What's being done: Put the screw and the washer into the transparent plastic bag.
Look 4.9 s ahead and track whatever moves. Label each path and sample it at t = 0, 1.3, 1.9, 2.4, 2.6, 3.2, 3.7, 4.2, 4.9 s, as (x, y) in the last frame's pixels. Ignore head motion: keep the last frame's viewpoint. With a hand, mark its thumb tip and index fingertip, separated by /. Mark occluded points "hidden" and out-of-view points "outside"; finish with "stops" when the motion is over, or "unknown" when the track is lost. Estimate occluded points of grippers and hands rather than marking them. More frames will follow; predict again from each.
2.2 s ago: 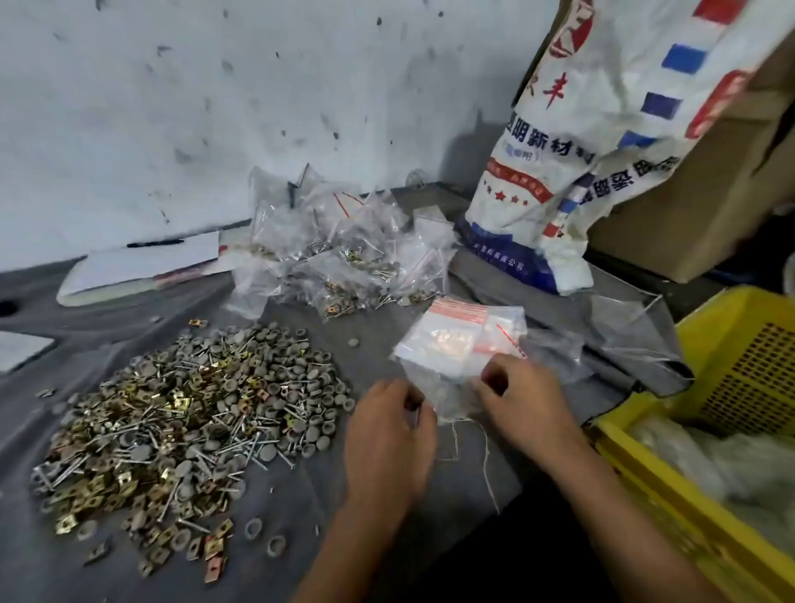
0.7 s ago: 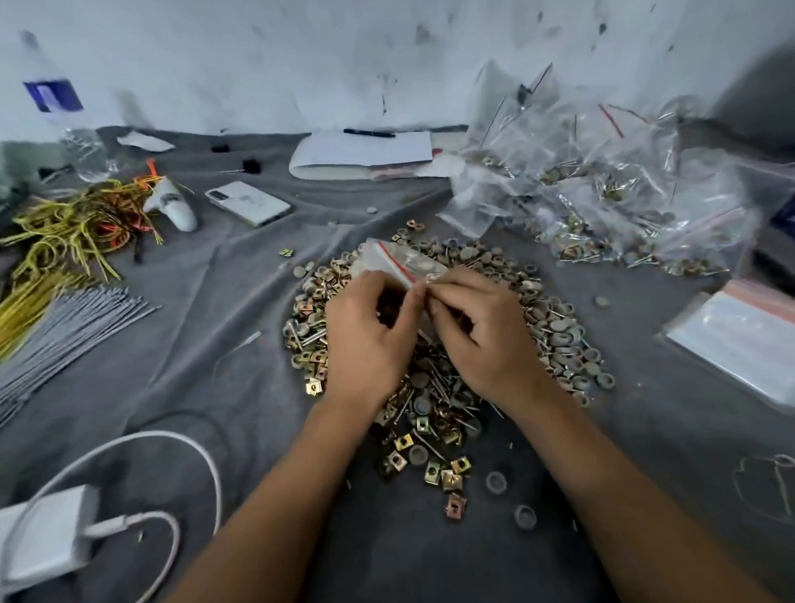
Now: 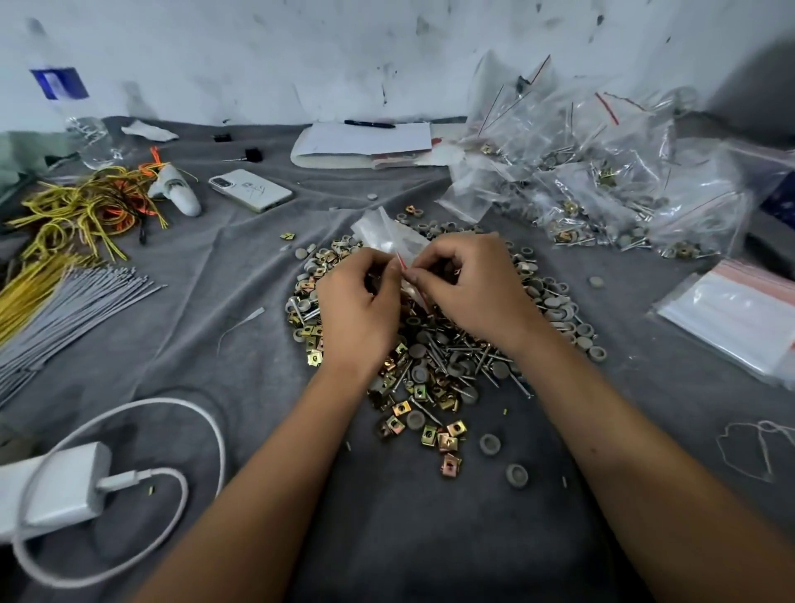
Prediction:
transparent zip bag with red seal: (391, 244) (400, 242) (400, 231) (321, 222) (350, 235) (395, 280) (394, 282) (401, 283) (380, 271)
left hand: (389, 258)/(399, 269) (422, 282)/(416, 298) (389, 261)/(378, 258) (353, 274)/(360, 263) (382, 281)/(381, 284) (395, 261)/(396, 274) (387, 268)/(387, 279) (389, 268)/(391, 277) (363, 260)/(369, 269)
right hand: (408, 271)/(412, 271) (424, 267)/(435, 290) (452, 251)/(456, 242) (416, 345)/(428, 335) (420, 319)/(423, 314) (417, 281)/(414, 269) (417, 341)/(445, 328) (431, 287)/(436, 289) (396, 308)/(410, 298)

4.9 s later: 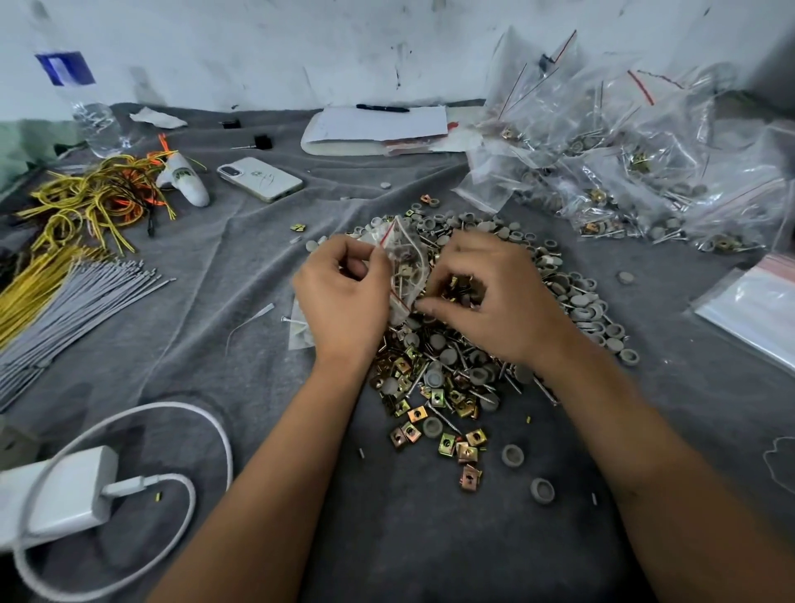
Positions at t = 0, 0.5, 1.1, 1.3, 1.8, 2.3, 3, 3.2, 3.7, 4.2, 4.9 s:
transparent zip bag with red seal: (395, 266) (398, 271) (419, 270) (402, 267) (398, 266) (407, 269) (391, 266) (395, 264) (411, 271) stops
left hand: (377, 253)/(384, 263) (379, 255)/(386, 265) (407, 256)/(408, 270) (387, 253)/(392, 263) (377, 256)/(385, 262) (386, 255)/(392, 264) (370, 250)/(377, 258) (372, 250)/(379, 260) (394, 257)/(397, 269) (403, 256)/(403, 268) (395, 256)/(395, 268)
right hand: (412, 306)/(427, 295) (415, 369)/(417, 356) (431, 294)/(416, 280) (418, 287)/(421, 267) (413, 369)/(410, 349) (440, 274)/(440, 253) (399, 381)/(424, 361) (410, 399)/(426, 371) (441, 277)/(437, 271) (432, 278)/(432, 265) (430, 296)/(438, 288)

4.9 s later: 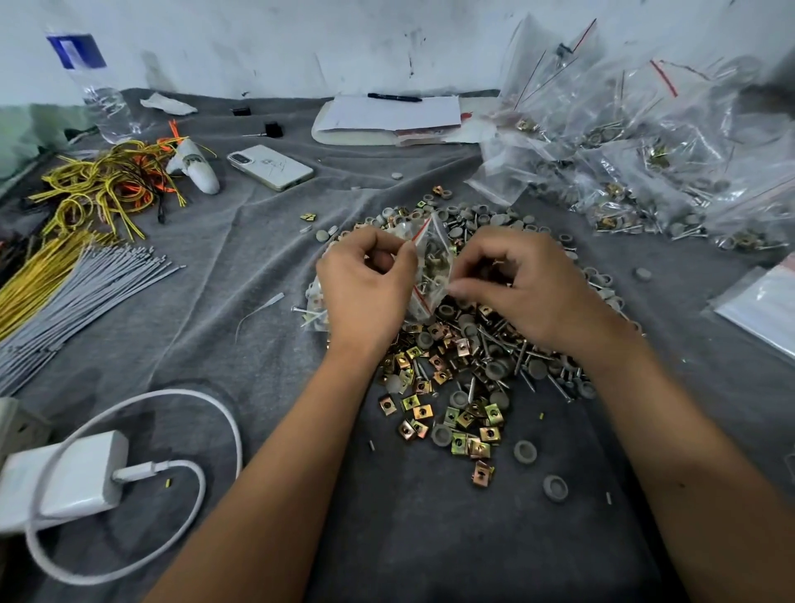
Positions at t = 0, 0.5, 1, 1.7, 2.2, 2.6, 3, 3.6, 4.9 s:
gray round cap washer: hidden hidden (445, 401) (445, 401) (445, 401) (445, 401) (437, 403) (460, 256) hidden
right hand: (444, 288)/(452, 280) (455, 277)/(457, 263) (538, 512)/(522, 432) (485, 359)/(482, 358) (448, 271)/(443, 261) (449, 305)/(455, 294) (432, 415)/(426, 392) (464, 255)/(461, 245) (472, 369)/(464, 347)

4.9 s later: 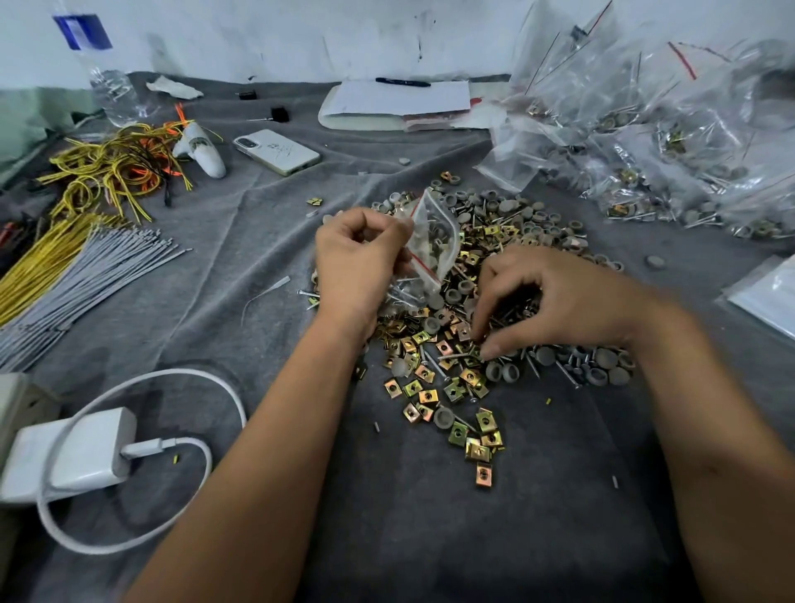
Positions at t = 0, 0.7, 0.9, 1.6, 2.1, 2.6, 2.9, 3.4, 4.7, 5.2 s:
transparent zip bag with red seal: (422, 249) (438, 254) (440, 259) (443, 260) (443, 260) (427, 241) (428, 249) (431, 249) (440, 260) (431, 252)
gray round cap washer: (400, 368) (400, 368) (400, 368) (400, 368) (400, 368) (401, 367) (437, 252) hidden hidden hidden
left hand: (405, 229)/(402, 239) (421, 238)/(417, 249) (426, 243)/(422, 253) (426, 241)/(422, 254) (425, 239)/(421, 252) (409, 235)/(409, 247) (414, 234)/(413, 246) (410, 232)/(410, 246) (424, 240)/(421, 249) (412, 236)/(412, 247)
right hand: (479, 353)/(471, 331) (450, 315)/(452, 304) (448, 262)/(452, 250) (462, 259)/(457, 248) (460, 250)/(464, 251) (395, 377)/(388, 357) (440, 266)/(442, 242) (429, 338)/(429, 323) (465, 249)/(467, 237) (407, 401)/(407, 388)

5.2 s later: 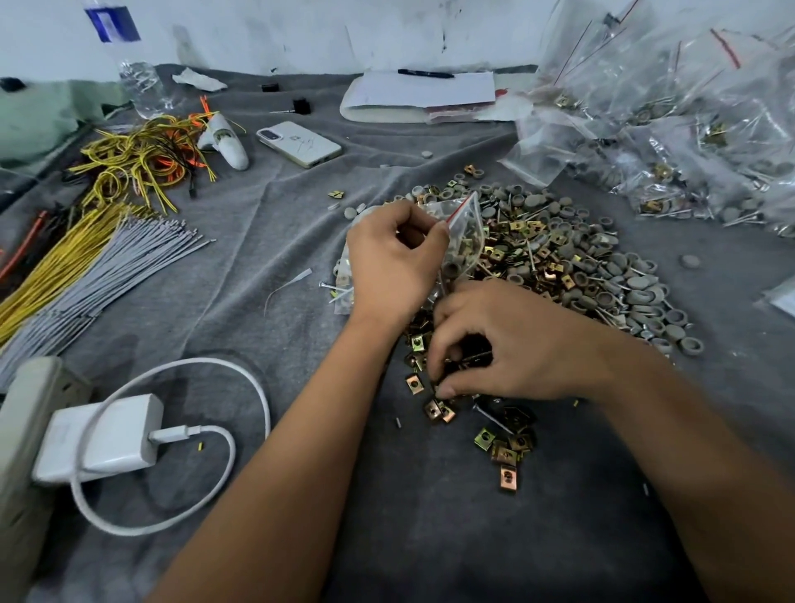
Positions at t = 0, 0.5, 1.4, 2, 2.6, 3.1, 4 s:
right hand: (429, 397)/(429, 385) (456, 285)/(465, 280) (458, 367)/(460, 355) (485, 254)/(481, 235) (492, 234)/(494, 220) (410, 400)/(413, 380) (445, 380)/(443, 364)

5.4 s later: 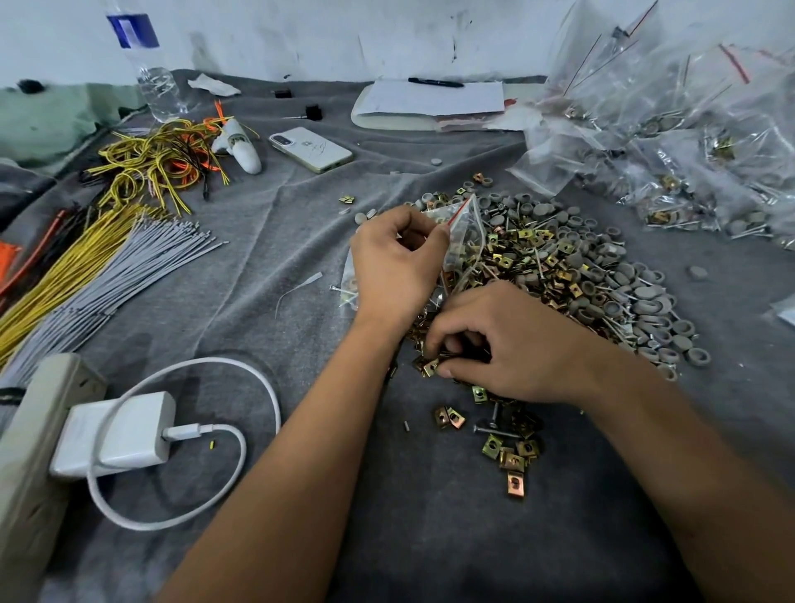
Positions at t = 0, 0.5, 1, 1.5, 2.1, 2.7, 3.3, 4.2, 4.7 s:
transparent zip bag with red seal: (457, 246) (459, 242) (462, 247) (475, 257) (474, 261) (462, 268) (469, 225) (551, 228) (507, 294)
left hand: (438, 227)/(437, 242) (439, 231)/(439, 244) (447, 230)/(443, 245) (473, 245)/(463, 257) (462, 241)/(459, 253) (445, 219)/(447, 232) (379, 200)/(390, 198) (487, 237)/(476, 275) (498, 236)/(484, 223)
right hand: (435, 374)/(429, 360) (466, 302)/(458, 291) (481, 270)/(477, 256) (493, 265)/(499, 271) (504, 248)/(495, 216) (501, 242)/(489, 242) (522, 170)/(517, 165) (642, 167)/(643, 170) (516, 226)/(513, 228)

